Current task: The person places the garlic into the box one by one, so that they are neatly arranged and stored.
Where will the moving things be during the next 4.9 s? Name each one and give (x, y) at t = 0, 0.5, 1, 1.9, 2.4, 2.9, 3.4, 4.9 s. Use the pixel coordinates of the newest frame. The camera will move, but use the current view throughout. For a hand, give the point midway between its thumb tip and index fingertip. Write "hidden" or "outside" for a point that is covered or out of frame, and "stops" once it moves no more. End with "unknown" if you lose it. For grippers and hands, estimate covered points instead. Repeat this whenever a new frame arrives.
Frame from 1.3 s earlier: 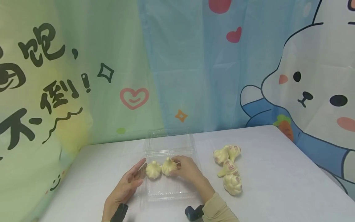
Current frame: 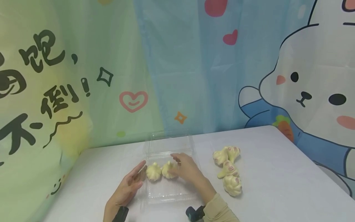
white garlic bulb: (233, 153) (233, 153) (233, 153) (233, 153) (233, 153) (233, 153) (233, 154) (242, 156)
right hand: (174, 161) (175, 154) (189, 146) (236, 140) (235, 149) (238, 152) (234, 151) (241, 153)

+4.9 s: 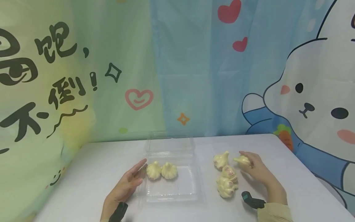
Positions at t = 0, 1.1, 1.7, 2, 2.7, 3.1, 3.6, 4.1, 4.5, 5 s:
white garlic bulb: (243, 162) (244, 162) (243, 161) (243, 160) (244, 151) (236, 147) (218, 148) (207, 151) (200, 154) (193, 157)
right hand: (242, 158) (246, 160) (245, 160) (245, 159) (248, 151) (240, 147) (224, 147) (213, 150) (205, 153) (199, 156)

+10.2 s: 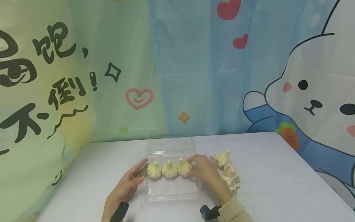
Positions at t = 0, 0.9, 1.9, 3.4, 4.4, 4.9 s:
right hand: (192, 165) (191, 164) (192, 163) (228, 143) (229, 155) (225, 157)

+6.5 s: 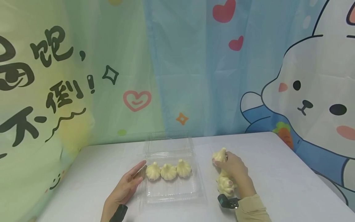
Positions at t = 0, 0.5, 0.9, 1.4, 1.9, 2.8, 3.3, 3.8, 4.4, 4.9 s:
white garlic bulb: (220, 157) (219, 155) (219, 154) (219, 153) (219, 152) (216, 149) (212, 149) (208, 149) (201, 150) (195, 151)
right hand: (223, 156) (222, 155) (223, 153) (223, 152) (223, 151) (220, 148) (216, 147) (211, 146) (205, 147) (199, 149)

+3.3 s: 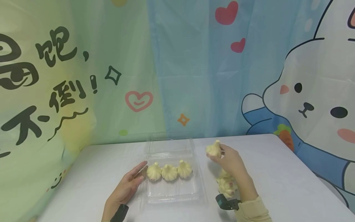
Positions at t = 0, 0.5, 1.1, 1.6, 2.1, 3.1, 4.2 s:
white garlic bulb: (214, 150) (209, 150) (202, 150) (196, 152) (187, 157) (176, 165) (170, 170)
right hand: (217, 148) (212, 147) (206, 148) (200, 150) (191, 155) (180, 162) (175, 166)

